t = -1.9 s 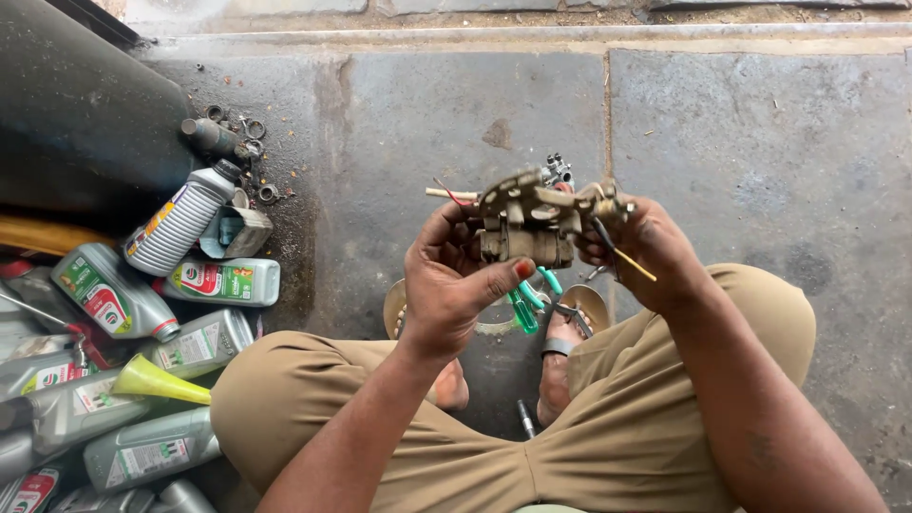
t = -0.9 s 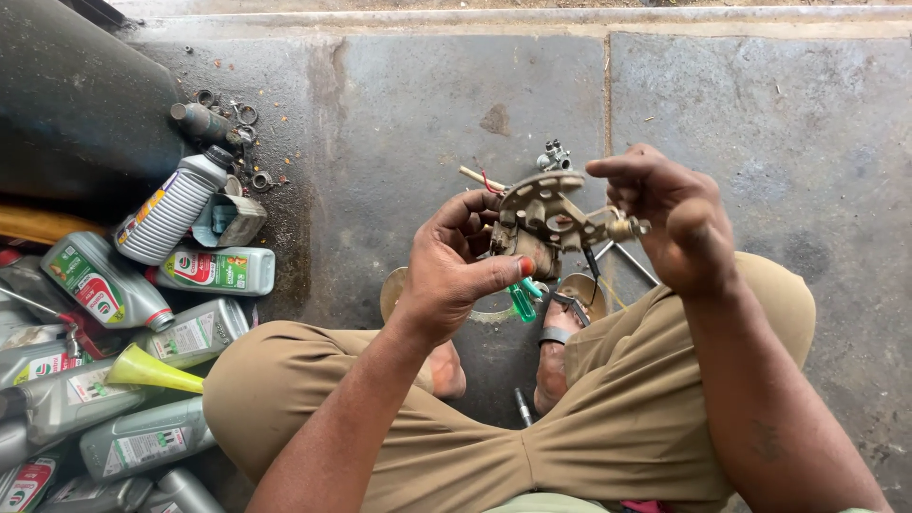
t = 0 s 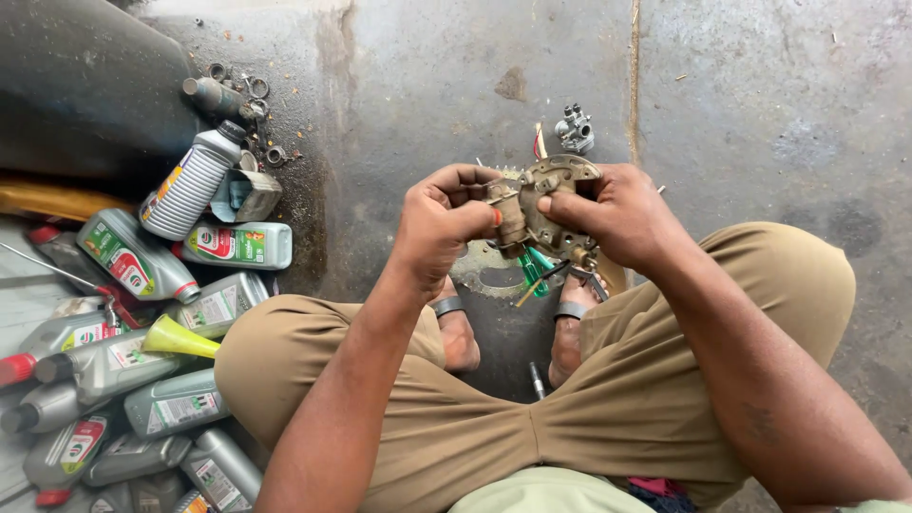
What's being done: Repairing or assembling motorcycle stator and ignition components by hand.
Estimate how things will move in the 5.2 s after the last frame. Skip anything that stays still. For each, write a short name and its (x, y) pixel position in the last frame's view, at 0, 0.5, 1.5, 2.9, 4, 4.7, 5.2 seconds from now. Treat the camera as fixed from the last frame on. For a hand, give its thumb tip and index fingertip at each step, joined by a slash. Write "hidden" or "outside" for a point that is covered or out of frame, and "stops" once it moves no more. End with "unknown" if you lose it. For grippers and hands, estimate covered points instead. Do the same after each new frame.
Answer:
round metal stator plate with wires: (559, 202) (545, 182) (579, 163) (537, 188) (497, 160) (537, 206) (540, 215)
cloth-wrapped ignition coil: (507, 217) (488, 192) (473, 206) hidden hidden hidden hidden
left hand: (494, 208)/(501, 181) (481, 192)/(483, 152) (481, 209)/(462, 193) (520, 175)/(535, 166) (435, 138)/(458, 125) (539, 196)/(537, 161) (547, 202)/(547, 175)
right hand: (549, 201)/(547, 206) (532, 184)/(532, 195) (565, 164)/(577, 171) (580, 170)/(574, 170) (535, 283)/(528, 271) (567, 172)/(569, 158) (553, 178)/(568, 178)

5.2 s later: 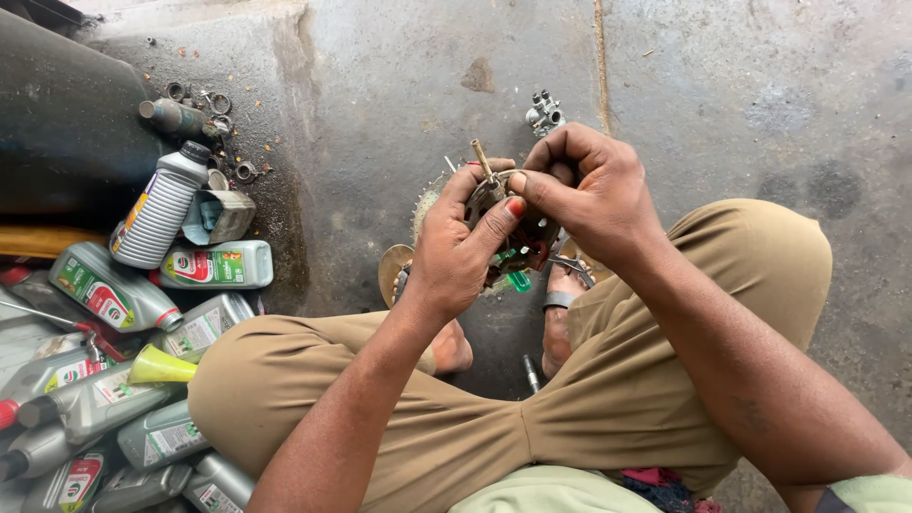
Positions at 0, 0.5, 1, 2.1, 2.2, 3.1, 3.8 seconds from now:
round metal stator plate with wires: (510, 218) (492, 210) (492, 210) (492, 211) (492, 211) (503, 217) (491, 206)
left hand: (515, 204)/(514, 175) (490, 187)/(485, 160) (492, 189)/(487, 160) (502, 200)/(498, 179) (501, 199)/(497, 179) (511, 208)/(504, 189) (511, 216)/(492, 160)
right hand: (520, 178)/(537, 176) (604, 131)/(551, 103) (582, 165)/(557, 117) (528, 190)/(523, 169) (521, 193)/(519, 172) (525, 190)/(517, 174) (522, 200)/(523, 187)

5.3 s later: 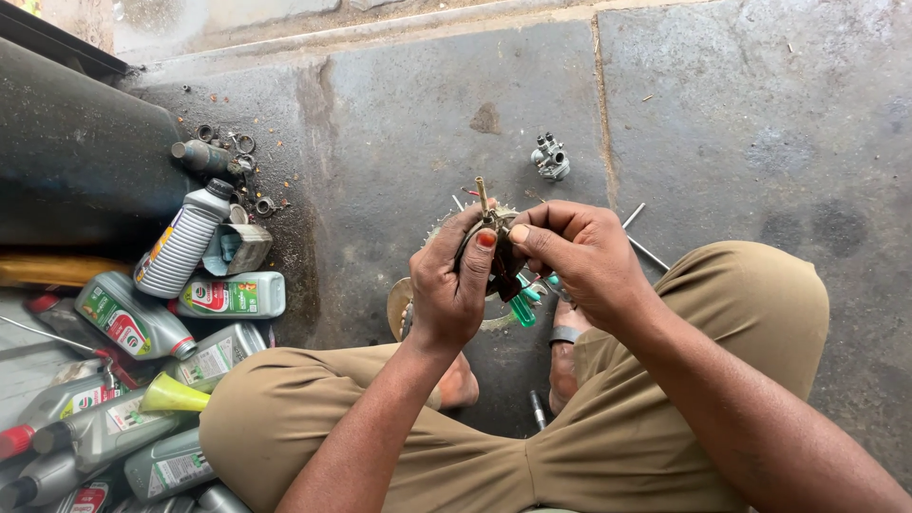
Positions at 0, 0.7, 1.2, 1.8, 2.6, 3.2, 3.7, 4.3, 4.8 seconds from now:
round metal stator plate with wires: (492, 254) (491, 246) (495, 241) (490, 239) (497, 248) (498, 249) (491, 237) (487, 225) (486, 223)
left hand: (486, 235)/(485, 207) (492, 234)/(488, 205) (496, 238)/(496, 210) (495, 238)/(496, 211) (495, 236)/(484, 209) (504, 238)/(502, 220) (491, 236)/(484, 217) (492, 238)/(485, 219) (494, 248)/(490, 230)
right hand: (520, 233)/(510, 236) (519, 230)/(513, 228) (516, 228)/(519, 225) (519, 229)/(511, 206) (520, 219)/(511, 207) (526, 215)/(518, 204) (512, 225)/(513, 213) (511, 231)/(509, 220) (518, 234)/(513, 218)

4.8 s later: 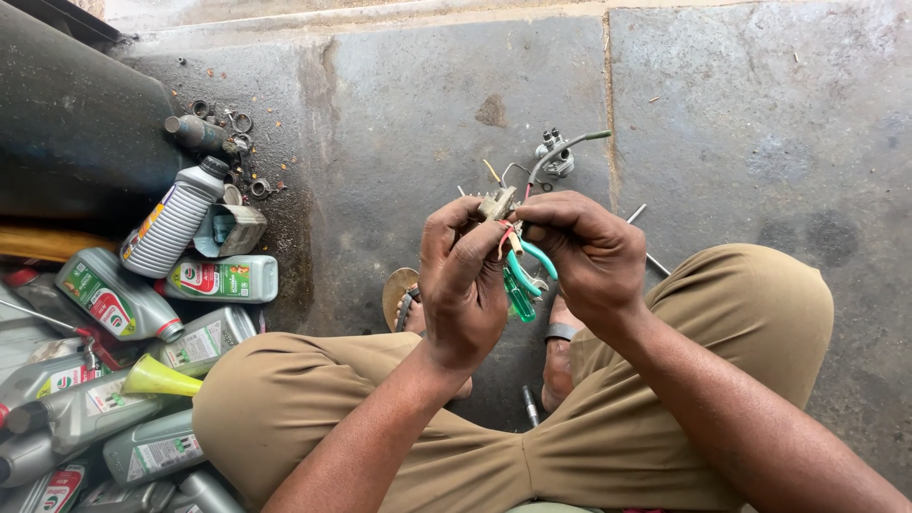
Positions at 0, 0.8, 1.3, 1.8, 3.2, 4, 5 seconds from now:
round metal stator plate with wires: (499, 214) (502, 240) (508, 253) (510, 265) (506, 259) (507, 253) (507, 231)
left hand: (507, 239)/(504, 221) (483, 211)/(488, 206) (510, 223)/(512, 216) (519, 231)/(518, 233) (513, 232)/(518, 230) (508, 233)/(511, 223) (498, 239)/(502, 209)
right hand: (530, 227)/(525, 210) (540, 217)/(535, 185) (525, 220)/(527, 198) (527, 217)/(528, 203) (591, 164)/(574, 171) (529, 225)/(524, 211) (524, 229)/(517, 222)

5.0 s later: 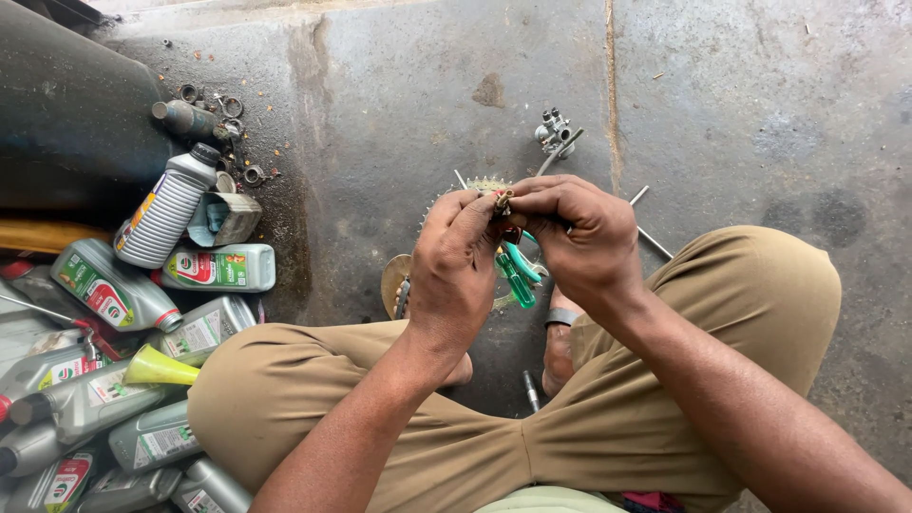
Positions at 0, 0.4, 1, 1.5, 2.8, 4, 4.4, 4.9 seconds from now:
round metal stator plate with wires: (503, 217) (505, 216) (491, 205) (494, 205) (505, 244) (394, 183) (354, 190) (375, 203)
left hand: (494, 225)/(498, 193) (490, 226)/(497, 197) (485, 220)/(493, 188) (492, 223)/(503, 193) (500, 213)/(507, 198) (384, 158)/(385, 154) (346, 155)/(347, 155) (365, 162)/(369, 159)
right hand: (520, 214)/(513, 206) (521, 216)/(508, 198) (526, 222)/(517, 213) (533, 203)/(526, 211) (524, 211)/(508, 197) (547, 172)/(545, 166) (521, 202)/(512, 196) (576, 169)/(568, 156)

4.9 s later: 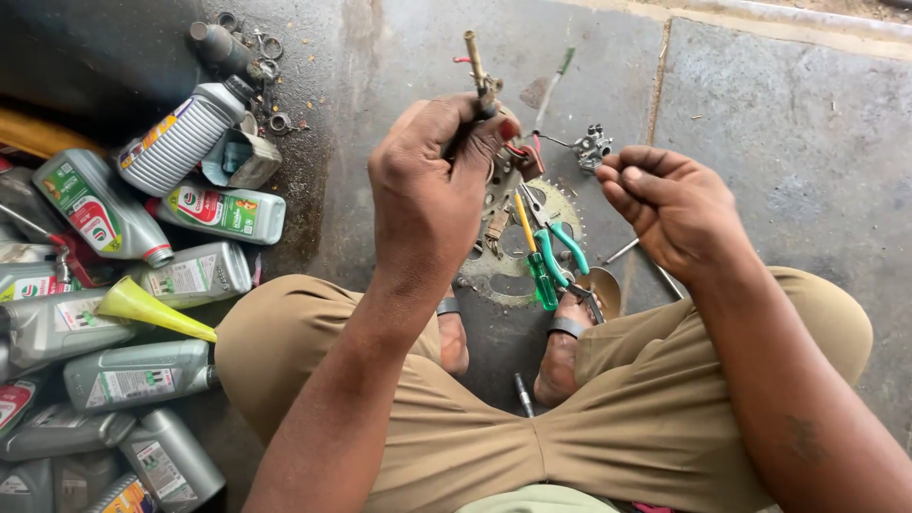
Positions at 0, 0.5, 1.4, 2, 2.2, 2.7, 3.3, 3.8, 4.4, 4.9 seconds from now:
round metal stator plate with wires: (494, 160) (548, 205) (581, 216) (569, 227) (572, 218) (569, 217) (569, 224) stops
left hand: (501, 116)/(499, 115) (554, 168)/(554, 160) (589, 206)/(584, 190) (577, 201)/(571, 189) (581, 199)/(587, 188) (566, 204)/(578, 186) (577, 196)/(566, 189) (559, 184)/(567, 186) stops
right hand: (632, 174)/(626, 161) (627, 192)/(626, 185) (595, 195)/(586, 178) (602, 192)/(601, 178) (594, 197)/(595, 183) (589, 201)/(587, 186) (588, 193)/(585, 177) (595, 185)/(590, 173) (589, 184)/(591, 162) (591, 187)/(588, 170)

